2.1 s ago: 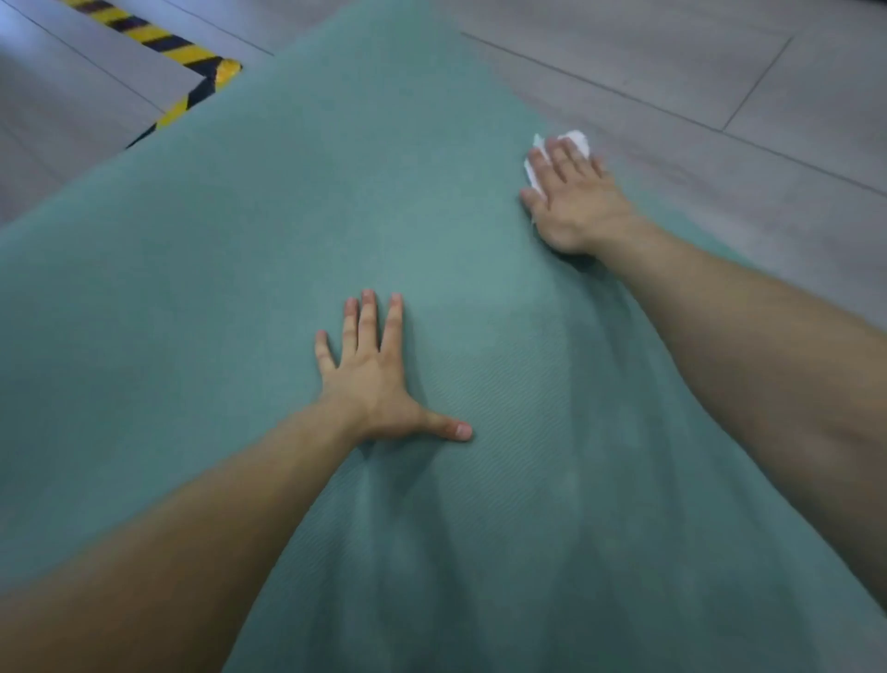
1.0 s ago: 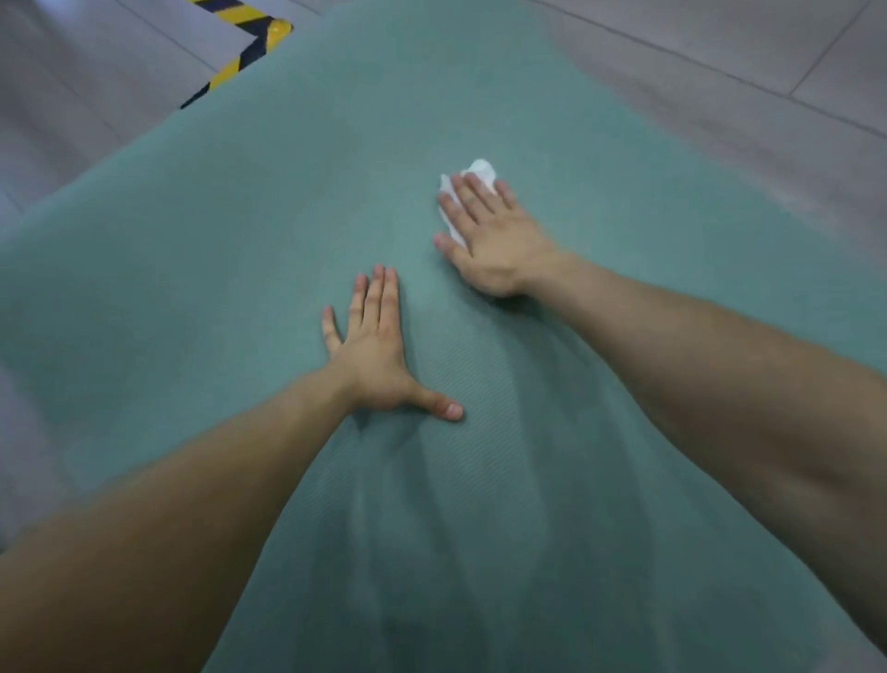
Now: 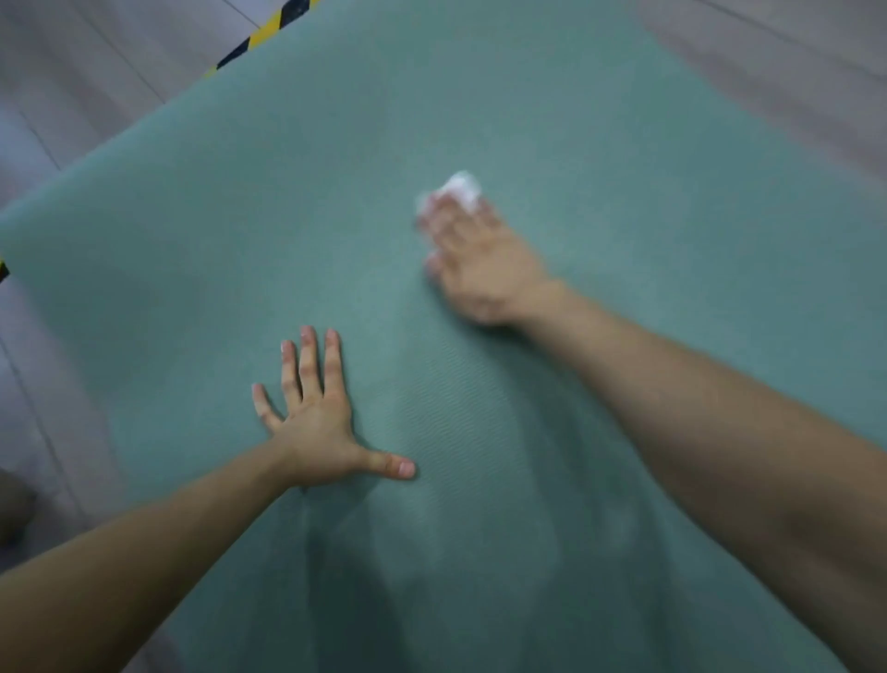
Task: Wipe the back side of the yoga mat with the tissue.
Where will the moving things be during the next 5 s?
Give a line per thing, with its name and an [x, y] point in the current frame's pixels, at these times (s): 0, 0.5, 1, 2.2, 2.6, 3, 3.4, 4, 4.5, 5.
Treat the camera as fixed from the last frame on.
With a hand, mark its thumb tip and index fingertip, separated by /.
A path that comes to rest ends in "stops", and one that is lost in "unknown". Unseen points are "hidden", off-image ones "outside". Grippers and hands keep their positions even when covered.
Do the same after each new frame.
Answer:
white tissue: [449, 203] [424, 208] [388, 241] [412, 273] [233, 398] [167, 445] [157, 431] [126, 415] [108, 386] [125, 368]
left hand: [424, 473]/[335, 329] [428, 471]/[337, 326] [422, 467]/[327, 325] [235, 499]/[201, 396] [169, 509]/[173, 410] [122, 415]/[131, 361] [119, 418]/[136, 359] [83, 403]/[112, 354] [59, 406]/[93, 350] [64, 408]/[103, 347]
right hand: [435, 252]/[438, 206] [411, 254]/[404, 209] [376, 283]/[366, 238] [383, 301]/[403, 247] [237, 439]/[219, 389] [183, 499]/[157, 455] [176, 483]/[154, 435] [123, 457]/[114, 406] [97, 431]/[97, 383] [114, 408]/[111, 361]

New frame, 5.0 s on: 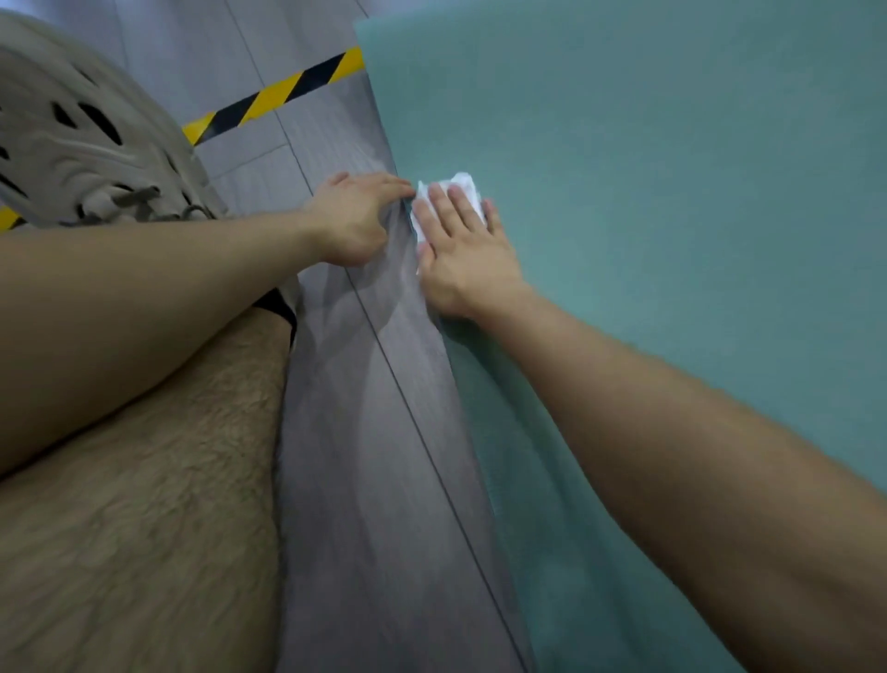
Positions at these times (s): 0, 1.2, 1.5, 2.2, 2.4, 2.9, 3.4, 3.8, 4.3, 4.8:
white tissue: [446, 205] [622, 326] [655, 394] outside outside outside outside outside [734, 135] [603, 212]
green yoga mat: [665, 264] [665, 264] [665, 264] [796, 252] [827, 248] [706, 266] stops
left hand: [367, 228]/[411, 185] [473, 328]/[457, 298] [519, 503]/[485, 520] [581, 535]/[573, 541] [683, 592]/[673, 606] [830, 575]/[789, 511] outside outside [722, 32]/[734, 35] [441, 137]/[384, 113]
right hand: [426, 240]/[425, 197] [614, 387]/[594, 333] [676, 421]/[654, 415] outside outside outside outside outside [805, 120]/[804, 88] [576, 269]/[586, 214]

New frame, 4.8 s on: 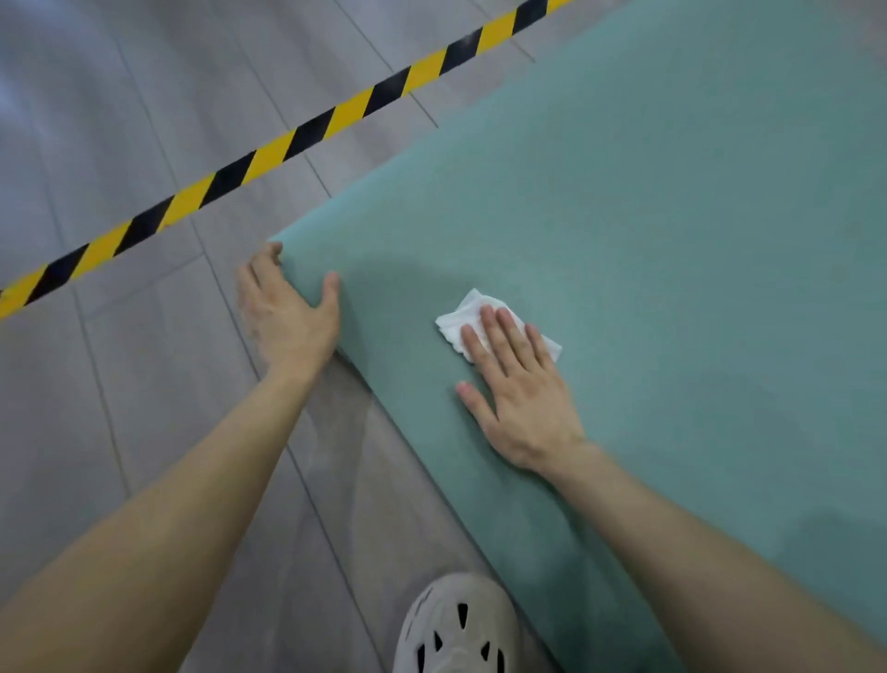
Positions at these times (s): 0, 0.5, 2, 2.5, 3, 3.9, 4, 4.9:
white tissue: [488, 326] [405, 334] [353, 271] [343, 266] [297, 234] [313, 222] [377, 187] [375, 177]
left hand: [334, 275]/[282, 252] [317, 298]/[309, 269] [307, 295]/[302, 269] [280, 274]/[272, 247] [278, 255]/[276, 256] [285, 259]/[268, 258] [288, 256]/[272, 252] [403, 364]/[334, 293]
right hand: [466, 381]/[475, 325] [393, 390]/[392, 334] [333, 311]/[337, 266] [327, 313]/[325, 264] [287, 282]/[281, 241] [322, 265]/[302, 226] [368, 235]/[362, 185] [366, 202]/[363, 173]

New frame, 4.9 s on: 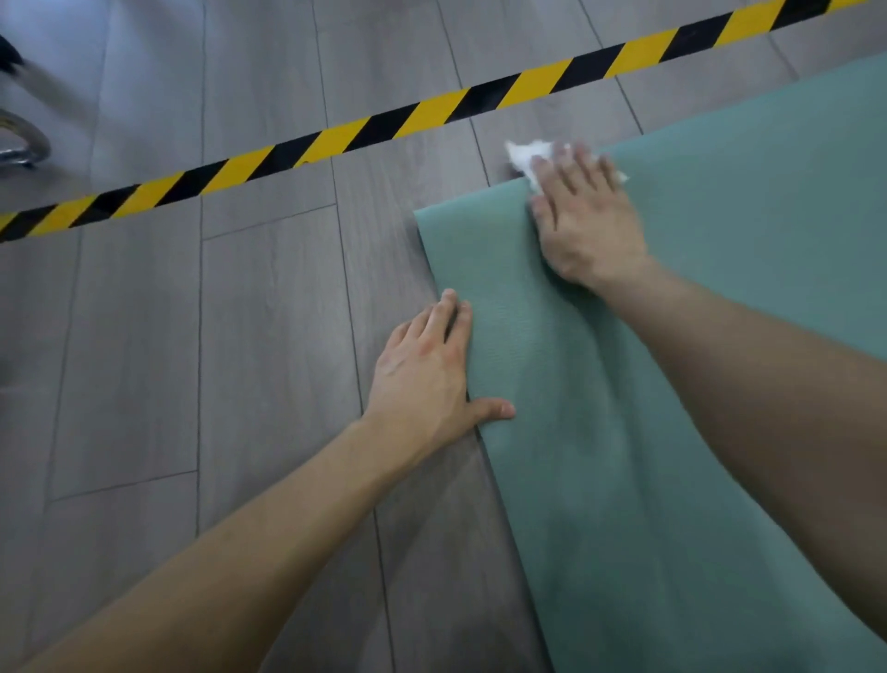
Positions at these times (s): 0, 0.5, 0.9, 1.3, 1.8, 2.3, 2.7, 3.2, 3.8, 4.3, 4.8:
white tissue: [552, 165] [654, 146] [494, 227] [701, 171] [559, 294] [554, 341] [655, 327] [615, 284] [733, 120] [594, 154] [668, 174]
left hand: [522, 402]/[464, 290] [525, 400]/[465, 288] [522, 404]/[465, 292] [519, 399]/[461, 288] [519, 405]/[460, 291] [523, 404]/[463, 294] [554, 430]/[510, 280] [577, 432]/[536, 297] [575, 421]/[535, 273] [571, 423]/[528, 288] [563, 424]/[513, 300]
right hand: [533, 194]/[535, 155] [618, 198]/[649, 148] [505, 290]/[489, 248] [654, 231]/[676, 179] [525, 347]/[528, 285] [542, 402]/[533, 340] [611, 383]/[629, 315] [591, 341]/[588, 280] [685, 142]/[727, 94] [571, 157]/[576, 149] [631, 215]/[647, 162]

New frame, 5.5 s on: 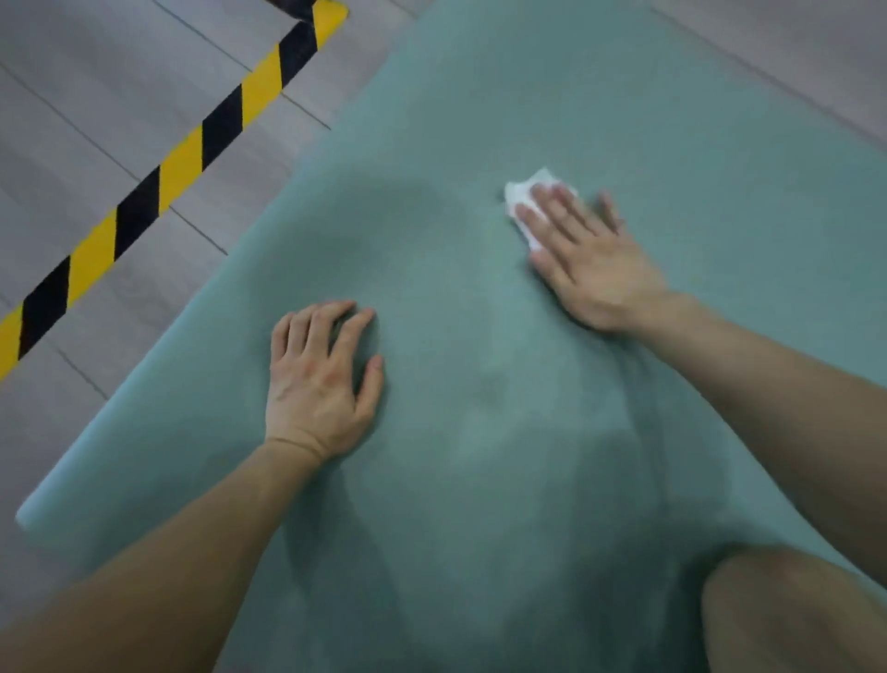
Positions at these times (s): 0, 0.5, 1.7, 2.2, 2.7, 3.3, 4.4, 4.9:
white tissue: [539, 205] [582, 242] [426, 246] [276, 247] [333, 137] [386, 277] [447, 226] [523, 220]
left hand: [375, 355]/[358, 313] [368, 350]/[361, 310] [341, 392]/[338, 352] [328, 386]/[299, 364] [342, 374]/[315, 328] [370, 387]/[342, 325] [460, 412]/[387, 265] [464, 414]/[393, 263]
right hand: [532, 249]/[521, 194] [561, 288]/[571, 229] [410, 306]/[407, 241] [307, 286]/[266, 241] [322, 162]/[323, 122] [399, 315]/[375, 271] [444, 273]/[434, 219] [517, 258]/[518, 197]

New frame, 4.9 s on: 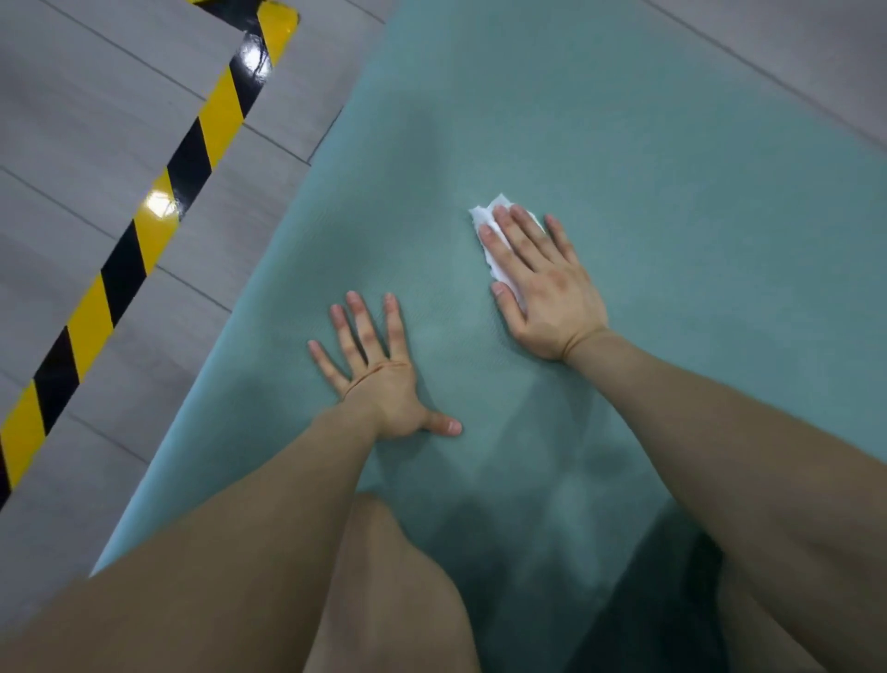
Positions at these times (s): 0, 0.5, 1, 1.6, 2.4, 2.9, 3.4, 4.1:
white tissue: [503, 237] [508, 229] [240, 279] [354, 68] [337, 308] [403, 260] [510, 254] [647, 160]
left hand: [472, 433]/[383, 296] [470, 423]/[382, 291] [294, 352]/[226, 312] [327, 377]/[229, 321] [316, 381]/[223, 325] [380, 355]/[331, 243] [517, 343]/[435, 195] [514, 348]/[443, 192]
right hand: [502, 275]/[497, 215] [500, 270]/[495, 209] [269, 318]/[228, 281] [347, 102]/[340, 53] [356, 357]/[327, 300] [422, 306]/[396, 251] [517, 307]/[498, 252] [625, 201]/[636, 149]

